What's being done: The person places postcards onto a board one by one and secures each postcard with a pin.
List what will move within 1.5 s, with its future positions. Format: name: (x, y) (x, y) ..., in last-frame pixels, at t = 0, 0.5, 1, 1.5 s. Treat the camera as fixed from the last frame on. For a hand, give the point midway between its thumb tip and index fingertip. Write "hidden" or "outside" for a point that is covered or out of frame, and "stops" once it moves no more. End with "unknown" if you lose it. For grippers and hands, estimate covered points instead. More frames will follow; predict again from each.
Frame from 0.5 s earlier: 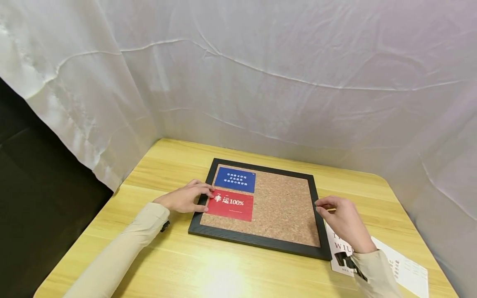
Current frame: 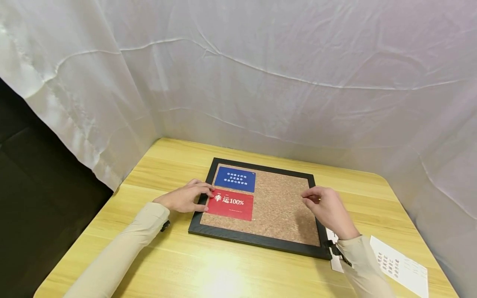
small metal pin: (302, 197) (293, 192) (283, 188) hidden
right hand: (303, 199) (294, 193) (285, 189) unknown

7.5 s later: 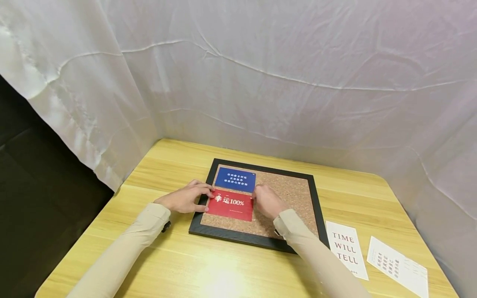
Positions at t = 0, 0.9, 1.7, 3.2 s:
left hand: (213, 204) (213, 204) (213, 204) (208, 181)

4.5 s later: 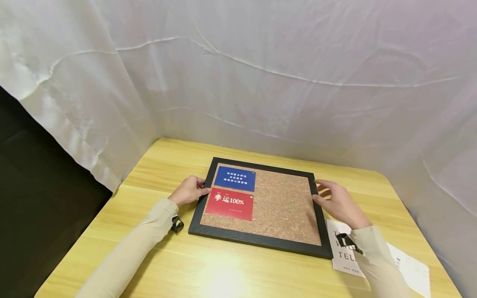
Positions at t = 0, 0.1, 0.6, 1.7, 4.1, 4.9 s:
white "TIME WILL TELL" postcard: (344, 251) (344, 251) (344, 251) (347, 247) (349, 224) (337, 208)
right hand: (314, 189) (322, 191) (341, 211) (346, 235) (362, 214) (348, 197)

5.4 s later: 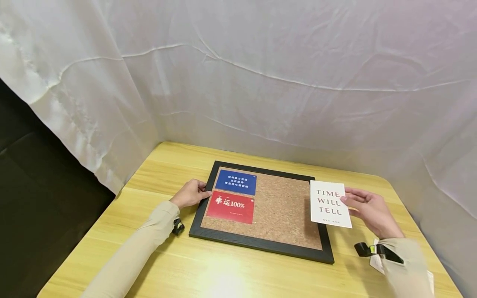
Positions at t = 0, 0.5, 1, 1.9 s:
white "TIME WILL TELL" postcard: (329, 203) (317, 196) (305, 191) hidden
right hand: (341, 193) (330, 187) (318, 183) unknown

